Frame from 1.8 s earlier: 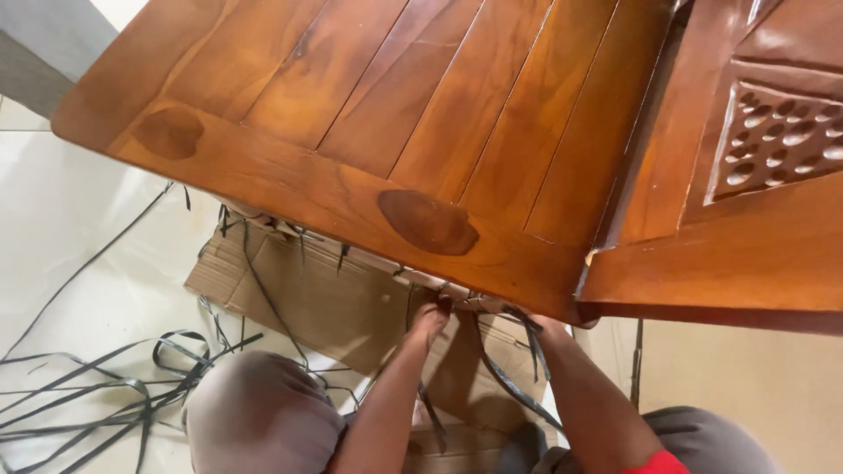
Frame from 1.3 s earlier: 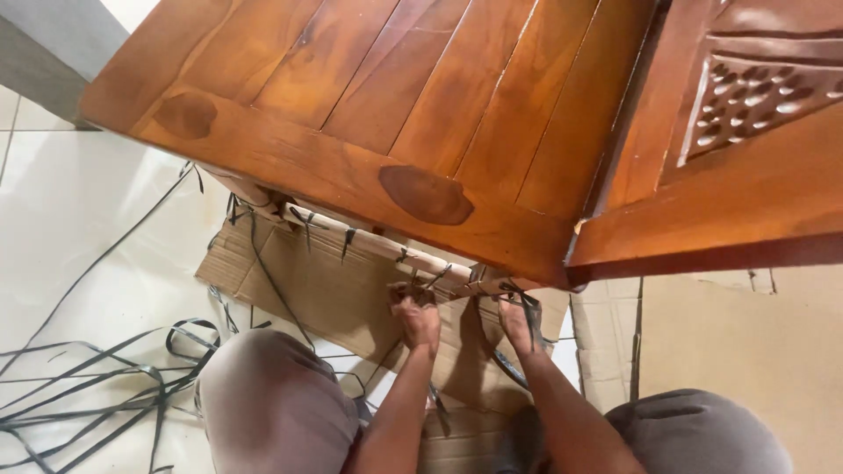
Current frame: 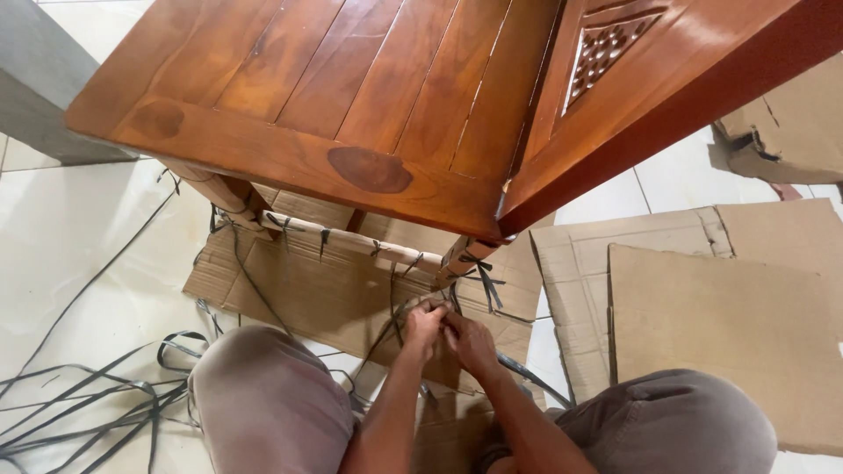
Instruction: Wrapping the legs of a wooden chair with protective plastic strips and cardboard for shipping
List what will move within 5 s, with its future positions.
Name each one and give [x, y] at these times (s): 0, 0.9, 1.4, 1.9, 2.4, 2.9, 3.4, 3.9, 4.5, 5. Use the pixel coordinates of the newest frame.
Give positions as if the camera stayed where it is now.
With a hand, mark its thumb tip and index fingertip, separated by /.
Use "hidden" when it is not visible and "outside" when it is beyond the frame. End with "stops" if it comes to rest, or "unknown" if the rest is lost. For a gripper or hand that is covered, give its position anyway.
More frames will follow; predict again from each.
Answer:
wide black plastic strip: [481, 336] [468, 318] [469, 319] [465, 322] [464, 321] [468, 318] [464, 328] [456, 311] [460, 326] [468, 314]
left hand: [452, 305]/[450, 305] [435, 305]/[436, 298] [435, 295]/[432, 293] [436, 288]/[433, 299] [440, 293]/[433, 301] [428, 306]/[431, 302] [424, 303]/[425, 307] [430, 299]/[434, 298] [425, 293]/[431, 285] [429, 288]/[429, 287]
right hand: [446, 329]/[444, 323] [447, 296]/[445, 289] [448, 302]/[444, 296] [446, 299]/[444, 296] [444, 297]/[445, 292] [453, 298]/[451, 291] [464, 275]/[463, 277] [451, 280]/[453, 277] [465, 275]/[465, 266] [450, 276]/[450, 278]

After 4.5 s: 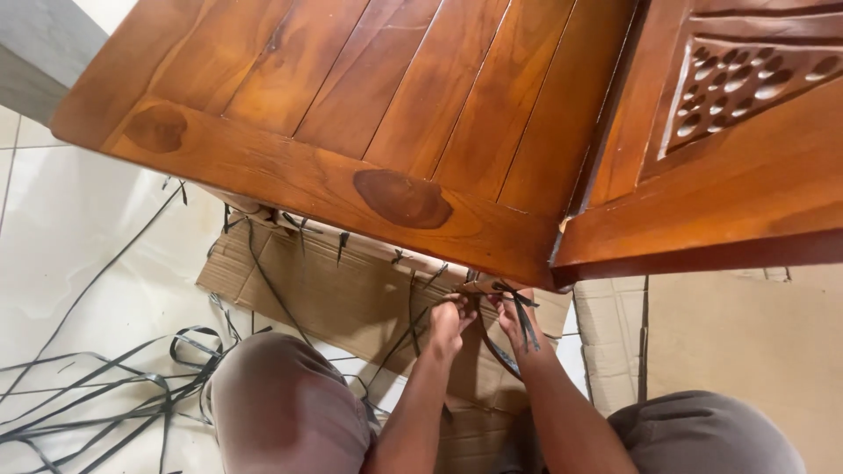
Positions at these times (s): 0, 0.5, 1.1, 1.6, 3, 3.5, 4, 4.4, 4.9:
wide black plastic strip: [490, 342] [503, 337] [503, 328] [503, 333] [500, 337] [500, 339] [510, 343] stops
left hand: [457, 302]/[465, 295] [463, 300]/[463, 297] [471, 302]/[474, 301] [472, 294]/[463, 299] [473, 296]/[465, 295] [472, 295]/[466, 298] [476, 312]/[483, 310] [481, 307]/[484, 304] [478, 301]/[471, 307]
right hand: [502, 285]/[503, 274] [491, 295]/[490, 295] [482, 297]/[478, 285] [483, 303]/[478, 292] [485, 299]/[485, 292] [480, 299]/[480, 293] [488, 300]/[485, 294] stops

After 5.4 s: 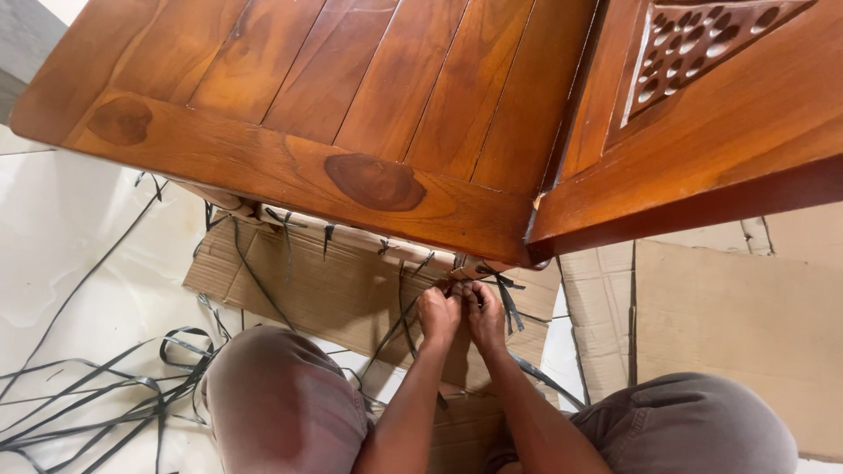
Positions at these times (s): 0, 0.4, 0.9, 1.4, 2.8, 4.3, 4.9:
wide black plastic strip: [485, 329] [483, 332] [474, 334] [475, 342] outside stops
thin black plastic strip: [402, 311] [402, 311] [402, 311] [402, 311] [431, 338] [449, 303] [438, 309]
left hand: [455, 291]/[449, 299] [452, 288]/[450, 285] [443, 282]/[448, 281] [437, 281]/[442, 276] [389, 286]/[384, 280] [435, 291]/[428, 288] [434, 291]/[434, 292]
right hand: [467, 288]/[463, 286] [467, 289]/[466, 286] [478, 278]/[484, 280] [466, 294]/[465, 287] [448, 379]/[454, 377] [475, 307]/[469, 307] [447, 310]/[447, 313]

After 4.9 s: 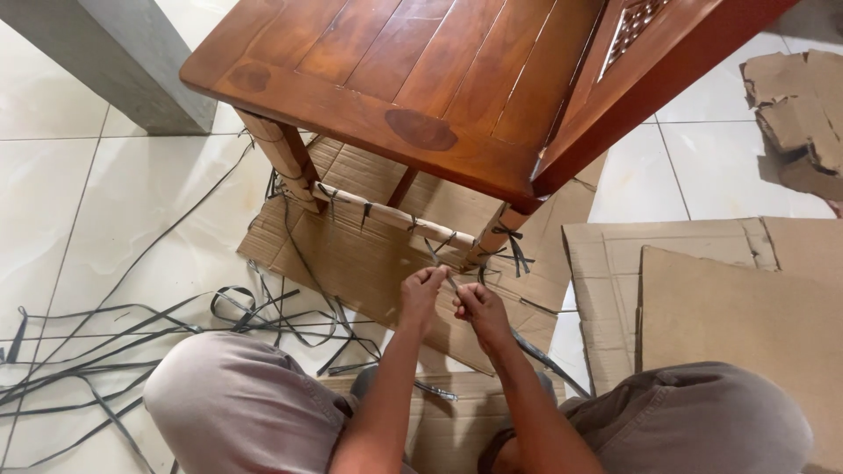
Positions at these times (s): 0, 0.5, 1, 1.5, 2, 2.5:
wooden chair: [432, 72] [432, 72] [425, 62] [430, 55] [433, 54] [428, 69]
left hand: [447, 270]/[447, 272] [354, 205]/[356, 213] [214, 78]/[203, 94] [236, 86]/[233, 88] [273, 120]/[254, 108] [294, 167]/[269, 158]
right hand: [458, 288]/[458, 293] [532, 265]/[533, 253] [530, 163]/[587, 134] [584, 127]/[614, 119] [591, 99]/[599, 105] [598, 93]/[606, 100]

